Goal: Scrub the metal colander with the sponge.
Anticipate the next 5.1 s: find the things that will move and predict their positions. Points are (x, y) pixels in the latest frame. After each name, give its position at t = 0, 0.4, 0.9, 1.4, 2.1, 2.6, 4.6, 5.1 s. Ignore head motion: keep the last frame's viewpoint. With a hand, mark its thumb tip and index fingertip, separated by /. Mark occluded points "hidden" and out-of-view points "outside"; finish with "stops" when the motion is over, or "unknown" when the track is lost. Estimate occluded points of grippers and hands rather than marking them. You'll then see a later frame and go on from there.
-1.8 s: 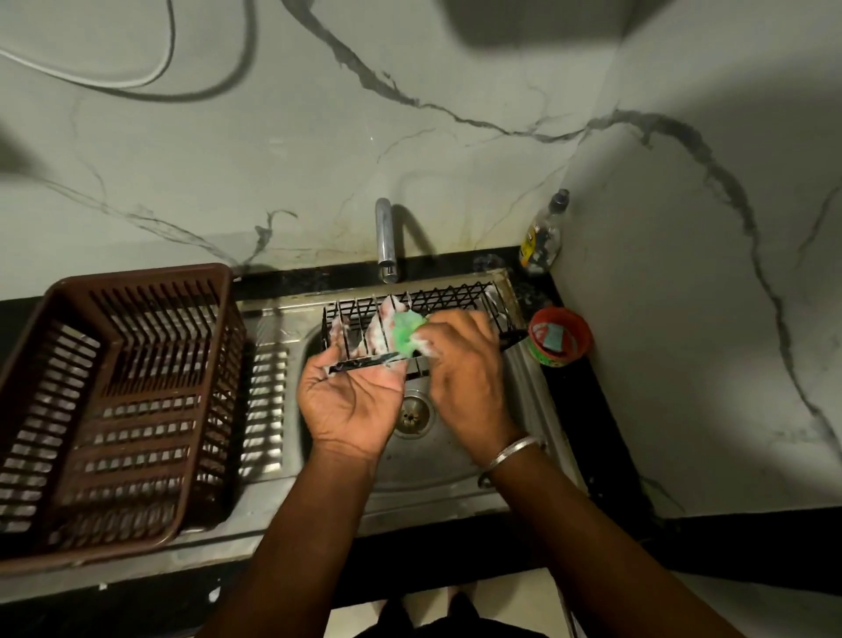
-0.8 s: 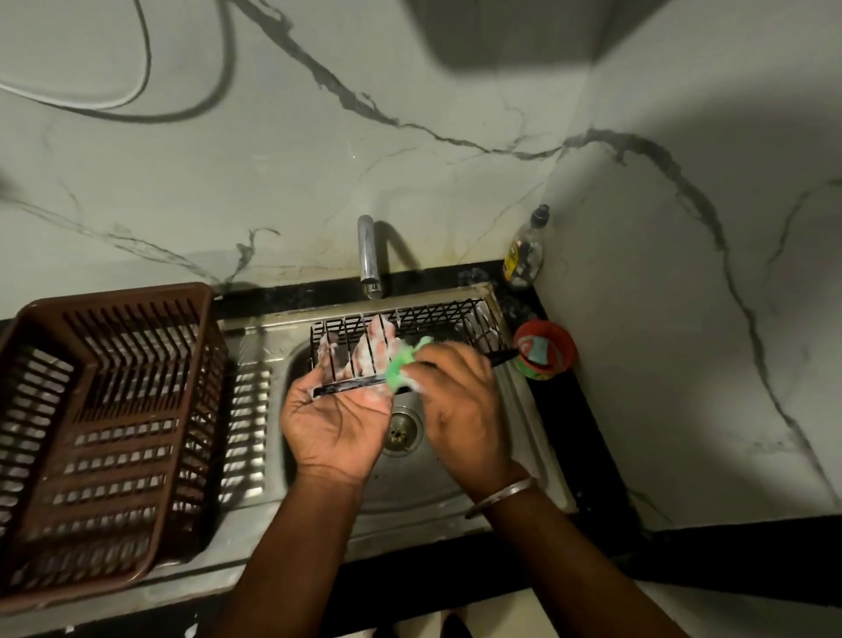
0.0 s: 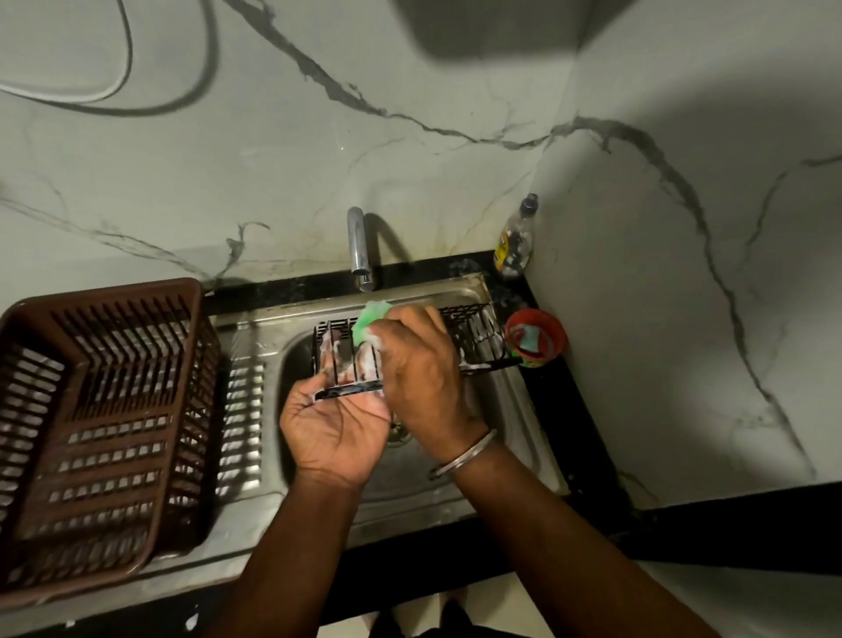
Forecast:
left hand: (337, 367)/(344, 331) (318, 370)/(332, 330) (312, 369)/(325, 327) (321, 366)/(331, 323) (310, 359)/(323, 321) (321, 356)/(331, 322) unknown
right hand: (390, 340)/(375, 326) (470, 300)/(461, 290) (449, 323)/(438, 305) (484, 312)/(469, 294) (461, 351)/(435, 338) (466, 352)/(448, 331) (374, 379)/(369, 351) (397, 376)/(400, 368)

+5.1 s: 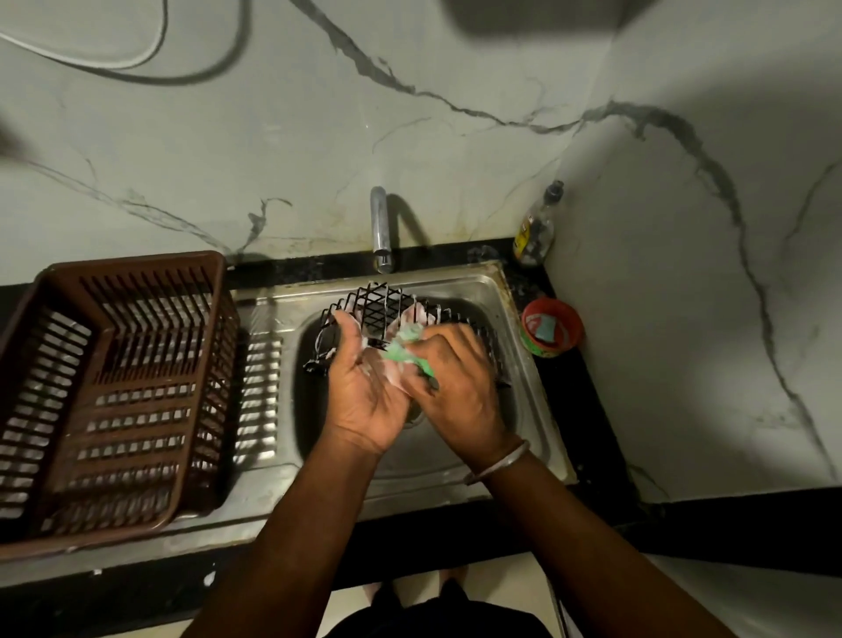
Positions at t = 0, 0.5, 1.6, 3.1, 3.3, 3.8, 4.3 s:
right hand: (415, 356)/(419, 348) (443, 319)/(442, 320) (450, 321)/(442, 316) (477, 311)/(473, 301) (478, 312)/(477, 310) (466, 314)/(466, 310) (426, 303)/(425, 295)

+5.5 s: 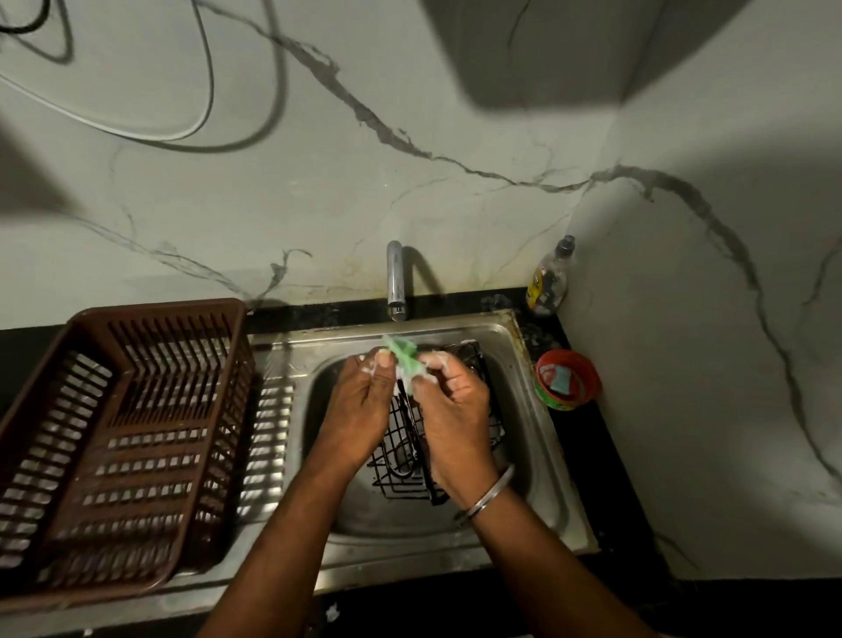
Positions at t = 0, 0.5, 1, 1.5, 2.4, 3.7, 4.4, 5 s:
left hand: (385, 347)/(417, 360) (387, 348)/(413, 366) (377, 350)/(399, 373) (359, 359)/(390, 370) (380, 409)/(386, 393) (356, 388)/(333, 350) (360, 391)/(339, 333) (378, 396)/(353, 345)
right hand: (409, 377)/(406, 366) (416, 390)/(402, 380) (419, 374)/(401, 361) (399, 390)/(393, 385) (397, 452)/(387, 444) (433, 459)/(418, 434) (447, 445)/(434, 427) (400, 414)/(392, 419)

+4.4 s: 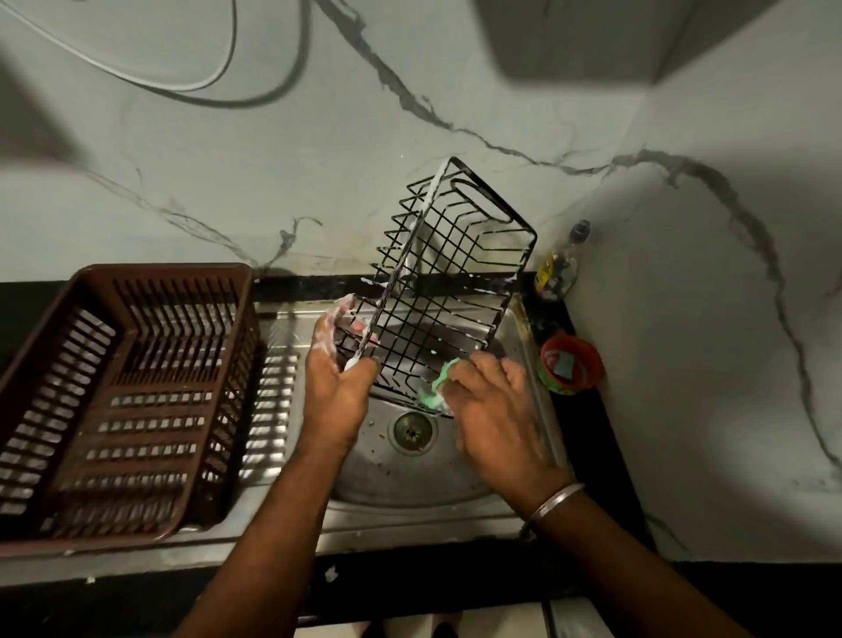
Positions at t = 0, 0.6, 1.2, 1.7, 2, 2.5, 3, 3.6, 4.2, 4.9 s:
left hand: (372, 360)/(353, 300) (391, 365)/(366, 314) (400, 359)/(395, 341) (388, 332)/(398, 343) (384, 333)/(411, 337) (380, 333)/(405, 344) (380, 312)/(390, 344) (374, 311)/(397, 331) (370, 301)/(387, 337) (385, 289)/(385, 307)
right hand: (455, 418)/(442, 400) (409, 386)/(401, 390) (401, 361)/(390, 354) (401, 373)/(396, 361) (412, 347)/(405, 341) (412, 364)/(402, 352) (404, 379)/(397, 370) (401, 407)/(400, 403) (408, 409)/(408, 406) (412, 412)/(417, 417)

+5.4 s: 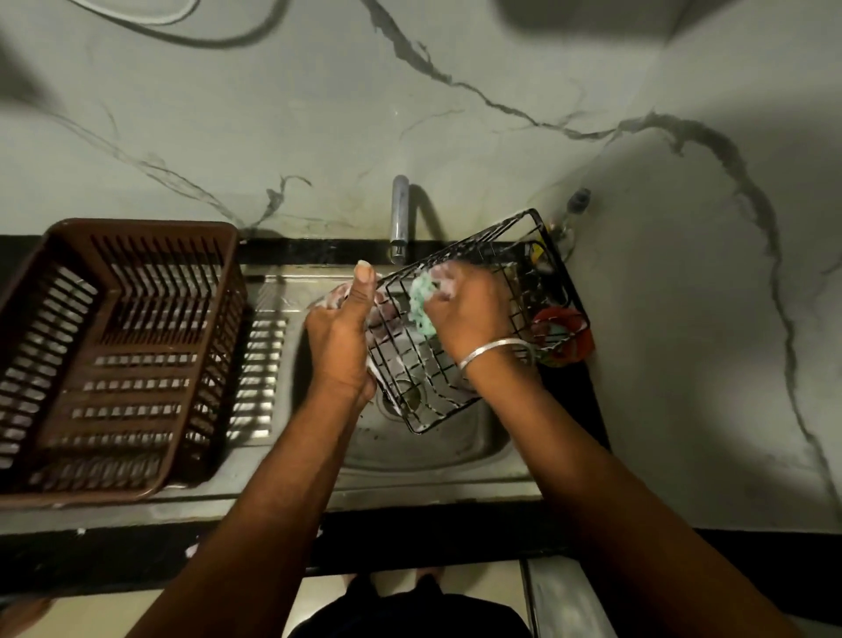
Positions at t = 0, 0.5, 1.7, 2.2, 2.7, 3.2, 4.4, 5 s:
left hand: (371, 264)/(378, 278) (373, 275)/(396, 292) (377, 283)/(395, 302) (372, 292)/(379, 301) (425, 308)/(424, 298) (415, 307)/(410, 308) (423, 315)/(434, 311) (425, 317)/(425, 310)
right hand: (429, 297)/(432, 272) (404, 306)/(404, 298) (430, 301)/(437, 286) (421, 318)/(440, 287) (431, 344)/(418, 297) (422, 359)/(415, 352) (416, 297)/(413, 286) (423, 302)/(424, 279)

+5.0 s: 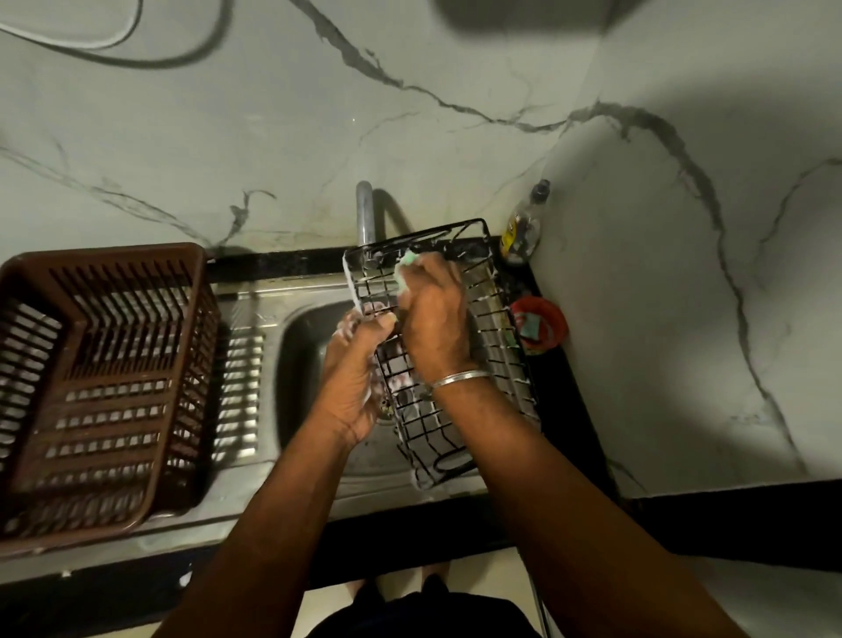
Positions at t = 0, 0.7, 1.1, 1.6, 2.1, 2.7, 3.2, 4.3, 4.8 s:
left hand: (397, 318)/(398, 311) (384, 305)/(374, 304) (387, 314)/(374, 310) (396, 339)/(389, 320) (326, 304)/(364, 311) (354, 310)/(388, 324) (357, 290)/(383, 302) (343, 308)/(378, 330) (349, 305)/(379, 326)
right hand: (396, 303)/(394, 281) (410, 297)/(410, 262) (398, 294)/(395, 262) (386, 307)/(389, 264) (385, 312)/(368, 275) (393, 310)/(388, 284) (363, 321)/(356, 293) (400, 323)/(396, 318) (400, 319)/(394, 316)

